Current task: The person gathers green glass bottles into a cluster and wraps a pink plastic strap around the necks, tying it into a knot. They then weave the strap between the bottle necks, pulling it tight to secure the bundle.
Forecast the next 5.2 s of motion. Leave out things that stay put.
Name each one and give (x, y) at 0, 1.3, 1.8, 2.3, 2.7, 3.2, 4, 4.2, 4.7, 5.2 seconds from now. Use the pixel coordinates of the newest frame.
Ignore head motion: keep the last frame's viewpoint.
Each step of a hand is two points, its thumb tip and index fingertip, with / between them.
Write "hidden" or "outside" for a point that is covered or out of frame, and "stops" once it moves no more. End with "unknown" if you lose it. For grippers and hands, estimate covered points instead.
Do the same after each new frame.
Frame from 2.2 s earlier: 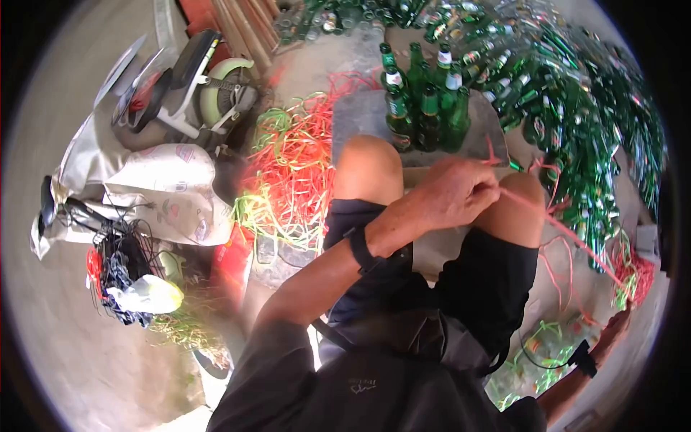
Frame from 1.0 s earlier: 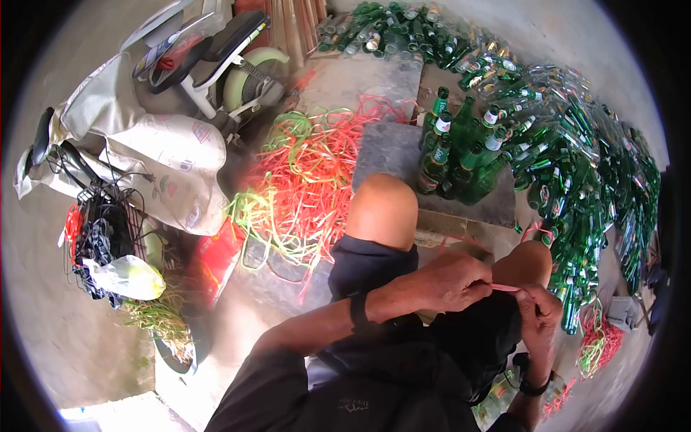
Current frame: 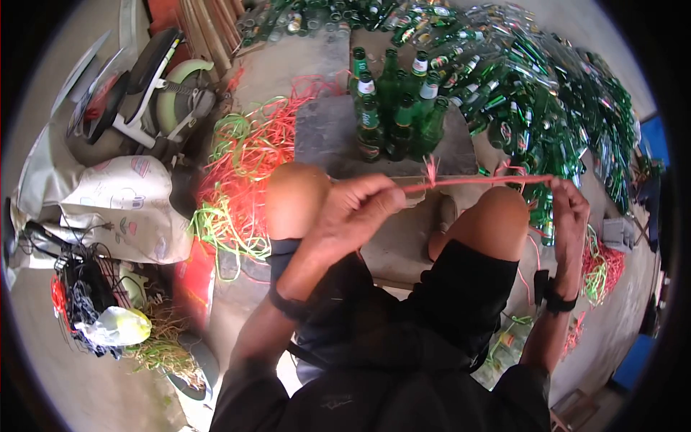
pink plastic strap: (475, 180) (344, 93) (343, 158) (341, 164) (347, 160) (355, 155) (369, 163) (383, 164) (407, 163) (418, 160)
left hand: (398, 195)/(401, 203) (338, 96)/(340, 101) (345, 115)/(347, 123) (350, 119)/(353, 124) (346, 132)/(351, 137) (353, 144)/(355, 152) (384, 173)/(385, 175) (401, 172)/(403, 176) (418, 163)/(423, 167) (430, 159)/(437, 163)
right hand: (555, 180)/(546, 185) (422, 74)/(420, 80) (425, 96)/(420, 98) (431, 109)/(429, 115) (434, 117)/(435, 122) (440, 137)/(440, 143) (448, 167)/(446, 176) (449, 172)/(449, 183) (448, 183)/(446, 196) (445, 185)/(442, 198)

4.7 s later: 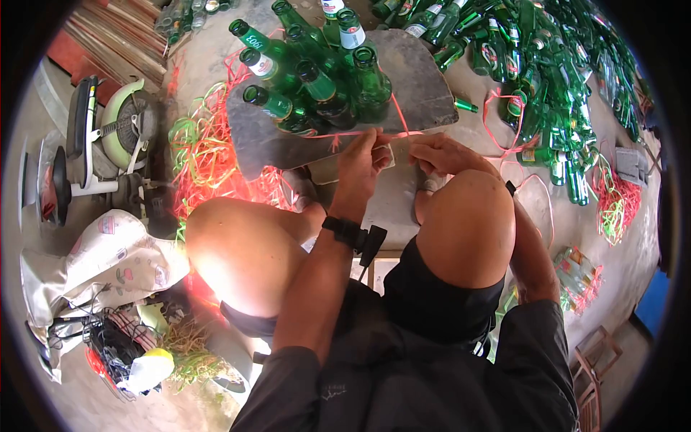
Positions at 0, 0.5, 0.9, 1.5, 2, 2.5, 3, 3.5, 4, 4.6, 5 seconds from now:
pink plastic strap: (356, 134) (371, 127) (371, 127) (376, 125) (378, 120) (377, 120) (375, 123) (374, 123) (364, 125) (351, 126) (353, 125)
left hand: (372, 129)/(381, 131) (387, 121)/(398, 122) (392, 120)/(397, 121) (397, 118)/(399, 118) (403, 112)/(405, 108) (403, 107)/(407, 106) (397, 105)/(406, 106) (401, 108)/(408, 112) (397, 113)/(393, 117) (388, 115)/(387, 115) (390, 114)/(381, 116)
right hand: (414, 152)/(416, 166) (411, 155)/(412, 168) (415, 119)/(412, 137) (417, 115)/(411, 125) (415, 102)/(412, 114) (411, 94)/(406, 102) (406, 97)/(403, 105) (411, 110)/(406, 115) (406, 103)/(409, 103) (406, 105)/(404, 100) (415, 101)/(411, 96)

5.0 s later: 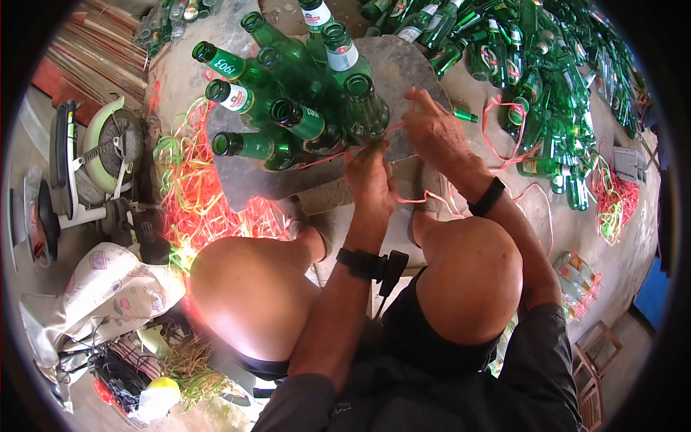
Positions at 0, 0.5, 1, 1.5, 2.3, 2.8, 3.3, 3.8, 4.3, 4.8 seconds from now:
pink plastic strap: (345, 153) (387, 127) (380, 113) (382, 108) (383, 134) (348, 152) (354, 151) (359, 149) stops
left hand: (387, 140)/(376, 142) (387, 139)/(376, 146) (389, 142)/(375, 154) (393, 140)/(383, 145) (379, 143)/(382, 144) (378, 142)/(382, 145) (387, 143)/(390, 152) (384, 145)/(390, 150) (383, 146)/(380, 142) (390, 148)/(387, 139)
right hand: (415, 122)/(410, 117) (398, 134)/(389, 109) (392, 139)/(391, 132) (395, 142)/(390, 130) (395, 133)/(392, 131) (399, 131)/(393, 130) (390, 139)/(387, 145) stops

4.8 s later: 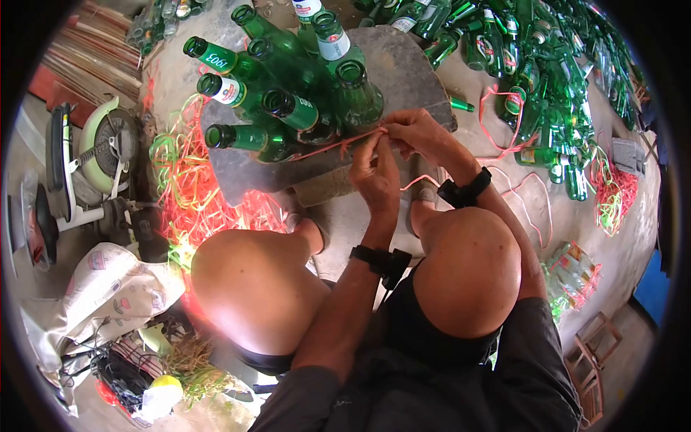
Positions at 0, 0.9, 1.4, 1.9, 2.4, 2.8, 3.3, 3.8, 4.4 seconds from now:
pink plastic strap: (354, 139) (351, 140) (351, 140) (350, 140) (349, 141) (365, 137) stops
left hand: (385, 137)/(382, 129) (382, 133)/(392, 136) (380, 129)/(385, 137) (381, 127)/(390, 134) (388, 128)/(383, 134) (389, 125)/(385, 130) (381, 131)/(380, 138) (373, 136)/(380, 145) (373, 134)/(371, 142)
right hand: (382, 126)/(380, 135) (394, 134)/(389, 136) (396, 132)/(394, 130) (394, 129)/(389, 134) (390, 122)/(386, 131) (392, 122)/(389, 134) (388, 110)/(388, 123) stops

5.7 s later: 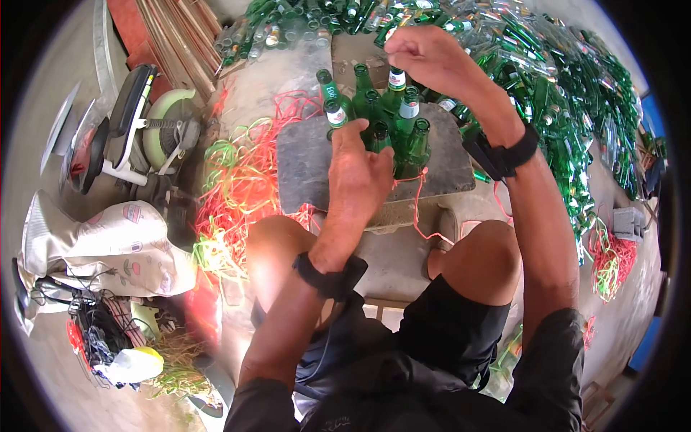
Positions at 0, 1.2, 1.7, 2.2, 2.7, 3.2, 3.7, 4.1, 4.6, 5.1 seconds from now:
left hand: (386, 151)/(365, 123) (399, 148)/(383, 136) (399, 149)/(383, 138) (399, 152)/(384, 140) (398, 153)/(382, 143) (396, 156)/(379, 140) (395, 156)/(379, 140) (394, 155)/(378, 138) (397, 157)/(378, 137) (400, 162)/(374, 136)
right hand: (392, 58)/(392, 52) (358, 83)/(364, 69) (357, 79)/(360, 65) (358, 76)/(359, 65) (358, 75)/(358, 59) (354, 89)/(366, 75) (367, 110)/(377, 99) (369, 117)/(381, 108) (361, 123)/(382, 112) (367, 99)/(398, 93)

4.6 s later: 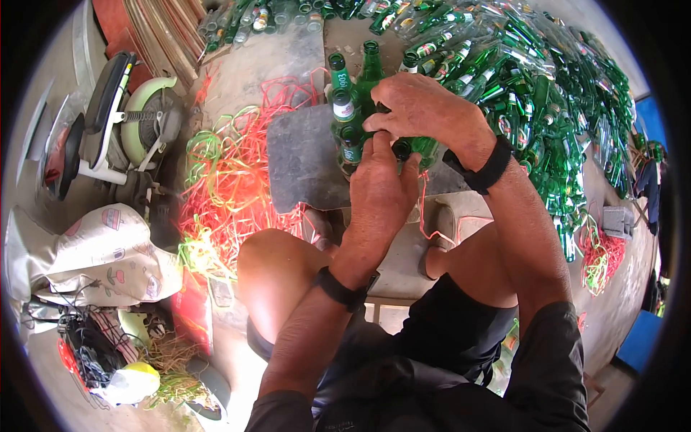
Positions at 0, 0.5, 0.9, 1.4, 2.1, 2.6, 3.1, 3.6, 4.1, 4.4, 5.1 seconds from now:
green bottle with yellow label: hidden hidden hidden (538, 218) (538, 218) (542, 220) (571, 101) (428, 39) (390, 61) (387, 60) (378, 83)
left hand: (414, 160)/(393, 136) (419, 167)/(390, 136) (418, 160)/(393, 126) (416, 119)/(417, 91) (413, 111)/(409, 88) (412, 126)/(404, 102) (415, 138)/(399, 108) (416, 150)/(398, 115) (414, 154)/(399, 123) (414, 158)/(397, 128) (414, 158)/(399, 129)
right hand: (374, 119)/(396, 108) (390, 94)/(420, 89) (510, 109)/(517, 121) (487, 195)/(491, 185) (561, 208)/(571, 210) (560, 215)/(564, 225) (634, 127)/(631, 129) outside/(481, 4) (391, 16)/(416, 22) (381, 14)/(409, 21) (370, 43)/(379, 36)

